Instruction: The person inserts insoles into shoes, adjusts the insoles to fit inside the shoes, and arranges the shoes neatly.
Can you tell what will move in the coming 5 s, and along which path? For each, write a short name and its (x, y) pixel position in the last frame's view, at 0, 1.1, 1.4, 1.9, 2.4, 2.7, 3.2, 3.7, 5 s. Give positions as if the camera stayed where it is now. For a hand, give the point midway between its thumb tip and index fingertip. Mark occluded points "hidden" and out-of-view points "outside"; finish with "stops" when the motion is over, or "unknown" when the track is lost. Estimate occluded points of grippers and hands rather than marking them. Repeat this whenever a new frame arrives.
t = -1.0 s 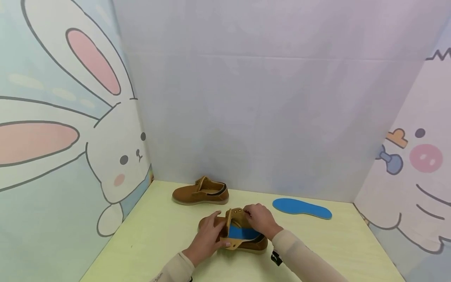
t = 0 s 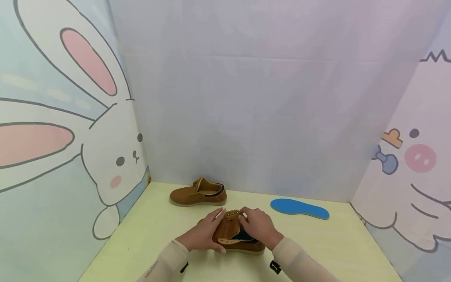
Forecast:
brown leather shoe: (231, 235) (231, 236) (232, 235) (233, 235) (232, 234) (229, 233) (209, 219) (196, 216) (193, 218)
left hand: (226, 234) (229, 234) (230, 234) (231, 236) (231, 236) (227, 233) (207, 220) (194, 216) (189, 216)
right hand: (239, 220) (228, 224) (237, 219) (257, 218) (265, 221) (265, 221) (266, 223) (266, 225) (262, 224)

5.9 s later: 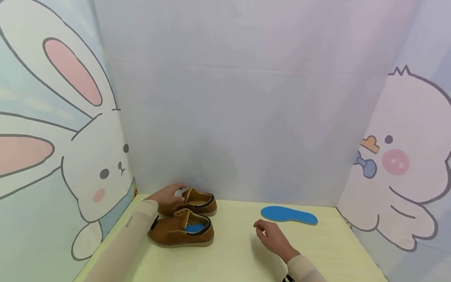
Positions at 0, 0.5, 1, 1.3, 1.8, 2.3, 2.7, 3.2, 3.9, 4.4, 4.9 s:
brown leather shoe: (189, 203) (189, 202) (190, 203) (190, 202) (190, 201) (189, 201) (190, 202) (190, 201) (191, 198) (194, 195) (212, 194)
left hand: (183, 195) (183, 198) (184, 200) (185, 200) (186, 200) (190, 197) (189, 200) (190, 203) (190, 201) (195, 197) (213, 196)

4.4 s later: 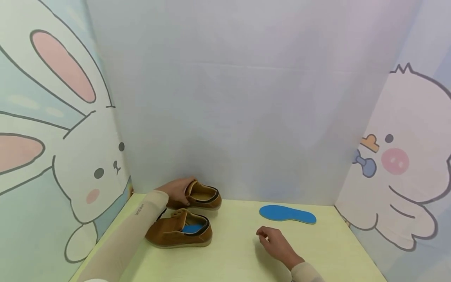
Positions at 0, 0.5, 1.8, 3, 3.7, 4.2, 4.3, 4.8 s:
brown leather shoe: (192, 196) (211, 195) (247, 229) (246, 230) stops
left hand: (193, 197) (212, 196) (248, 231) (240, 231) (239, 232) (234, 236) (233, 237) (233, 242)
right hand: (258, 240) (262, 237) (282, 240) (263, 239) (262, 242) (259, 224) stops

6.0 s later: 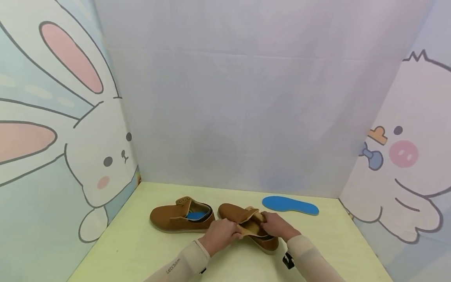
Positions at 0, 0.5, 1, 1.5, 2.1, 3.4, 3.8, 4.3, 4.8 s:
left hand: (243, 241) (248, 236) (244, 228) (241, 235) (246, 232) unknown
right hand: (262, 222) (261, 224) (262, 223) (262, 224) (262, 221) (258, 221) (260, 218) (259, 208) (286, 209)

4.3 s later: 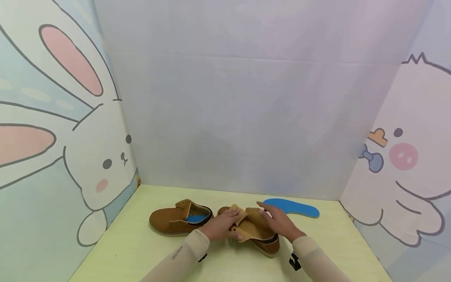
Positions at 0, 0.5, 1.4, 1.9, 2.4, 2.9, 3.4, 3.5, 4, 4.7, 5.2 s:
blue insole: (291, 208) (290, 208) (292, 218) (292, 220) (291, 220) (284, 207) (276, 218) (275, 219) (269, 227) (260, 228) (253, 227)
right hand: (259, 211) (286, 211) (287, 224) (295, 226) (295, 225) (288, 213) (282, 222) (282, 223) (277, 230) (266, 231) (259, 231)

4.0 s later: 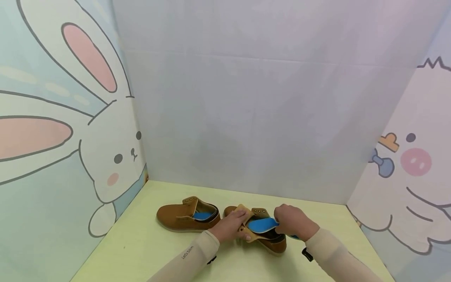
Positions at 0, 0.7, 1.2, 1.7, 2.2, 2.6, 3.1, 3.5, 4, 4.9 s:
blue insole: (275, 227) (266, 228) (259, 226) (256, 225) stops
right hand: (283, 231) (271, 231) (265, 231) (259, 231) (255, 230) (255, 229) (256, 229) stops

